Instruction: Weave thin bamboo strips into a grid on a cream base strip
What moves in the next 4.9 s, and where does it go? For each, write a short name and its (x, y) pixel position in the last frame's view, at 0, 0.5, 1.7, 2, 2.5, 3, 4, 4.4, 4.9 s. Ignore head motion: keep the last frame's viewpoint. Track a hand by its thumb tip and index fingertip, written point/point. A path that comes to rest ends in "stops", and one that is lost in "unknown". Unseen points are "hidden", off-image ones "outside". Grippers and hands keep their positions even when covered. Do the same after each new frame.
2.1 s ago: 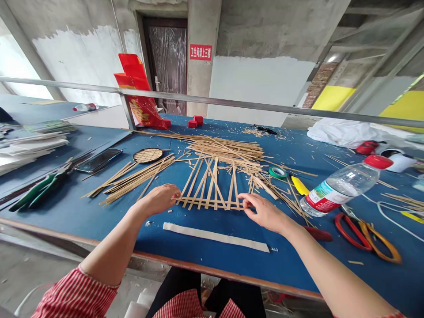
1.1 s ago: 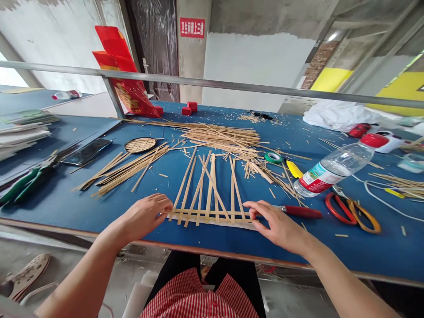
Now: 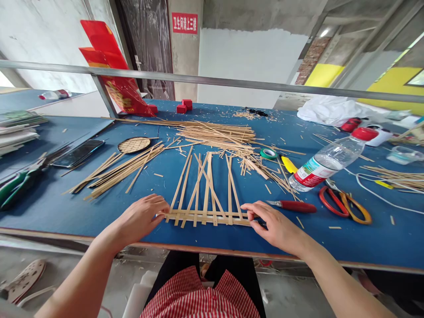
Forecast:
left hand: (165, 212)/(168, 216) (206, 227)/(208, 213) (220, 227)/(220, 215) (221, 226)/(221, 215) (220, 225)/(221, 215) (220, 225)/(221, 215) (223, 229)/(221, 214) (232, 225)/(235, 215) (236, 224)/(237, 218)
right hand: (255, 220)/(241, 210) (231, 200)/(225, 196) (222, 193)/(221, 177) (222, 195)/(222, 181) (222, 194)/(220, 189) (221, 195)/(220, 186) (231, 191)/(227, 181) (236, 194)/(235, 184) (236, 197)/(236, 187)

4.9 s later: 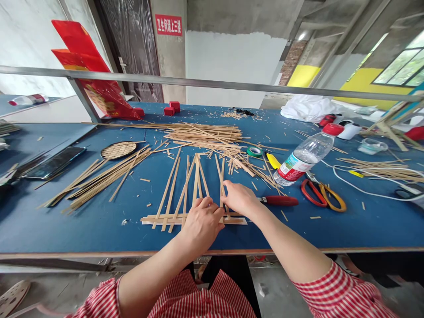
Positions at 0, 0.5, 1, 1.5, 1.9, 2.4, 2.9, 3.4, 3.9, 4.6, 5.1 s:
left hand: (223, 223)/(224, 217) (225, 222)/(223, 218) (225, 219)/(224, 216) (225, 220)/(224, 217) (226, 224)/(225, 217) (205, 211)/(215, 202) (205, 211)/(217, 202) (203, 211)/(212, 202) (212, 225)/(214, 219) (210, 220)/(211, 224) (210, 220)/(209, 224)
right hand: (224, 196)/(224, 186) (226, 198)/(225, 190) (225, 196)/(224, 190) (224, 200)/(224, 193) (225, 200)/(226, 188) (223, 187)/(219, 176) (222, 187)/(221, 175) (217, 190)/(213, 179) (209, 199)/(207, 197) (209, 197)/(210, 198) (209, 197)/(210, 199)

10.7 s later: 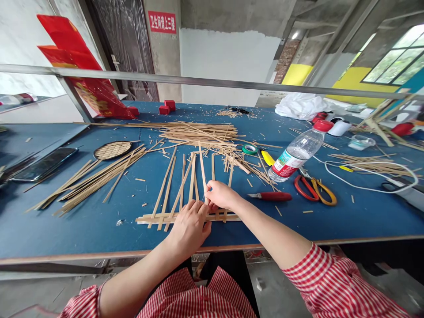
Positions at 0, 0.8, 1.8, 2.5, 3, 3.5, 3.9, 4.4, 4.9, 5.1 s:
left hand: (207, 219)/(209, 215) (209, 222)/(213, 212) (217, 222)/(219, 208) (214, 222)/(219, 211) (209, 221)/(219, 210) (213, 224)/(217, 208) (216, 226)/(219, 210) (218, 227)/(221, 213) (218, 226)/(222, 212) (213, 220)/(216, 205)
right hand: (205, 196)/(204, 195) (220, 193)/(215, 191) (226, 212)/(216, 193) (221, 219)/(211, 203) (222, 221)/(212, 203) (221, 217)/(217, 195) (232, 205)/(229, 185) (230, 204)/(225, 185) stops

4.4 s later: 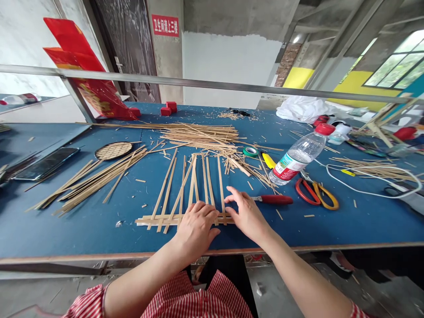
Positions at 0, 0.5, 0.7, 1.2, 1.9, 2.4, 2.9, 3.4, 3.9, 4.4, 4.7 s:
left hand: (218, 230)/(222, 216) (218, 229)/(222, 214) (213, 223)/(216, 208) (212, 228)/(216, 214) (217, 231)/(220, 213) (227, 241)/(229, 215) (224, 233)/(224, 207) (222, 233)/(224, 208) (222, 232)/(225, 208) (224, 233)/(226, 210) (225, 235)/(226, 209)
right hand: (230, 207)/(225, 188) (230, 208)/(224, 189) (230, 208)/(225, 190) (233, 216)/(226, 198) (230, 218)/(226, 201) (228, 218)/(225, 200) (228, 218)/(225, 201) (230, 222)/(225, 200) (231, 220)/(225, 200) (230, 222)/(226, 200) (229, 223)/(222, 206)

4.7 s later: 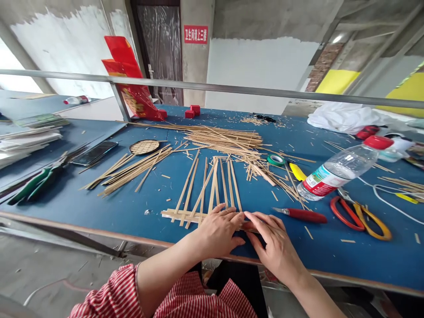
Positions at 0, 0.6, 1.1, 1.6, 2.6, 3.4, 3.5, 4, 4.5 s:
left hand: (246, 242)/(249, 215) (193, 225)/(204, 203) (185, 225)/(204, 208) (186, 226)/(199, 206) (193, 229)/(199, 206) (192, 227)/(198, 208) (192, 228)/(198, 208) (193, 225)/(198, 207) (193, 224)/(200, 207)
right hand: (251, 230)/(244, 211) (252, 225)/(239, 208) (237, 211)/(221, 196) (207, 200)/(199, 187) (195, 196)/(195, 179) (195, 195)/(194, 177) (195, 195)/(195, 177) (194, 197)/(197, 177) (196, 194)/(196, 178)

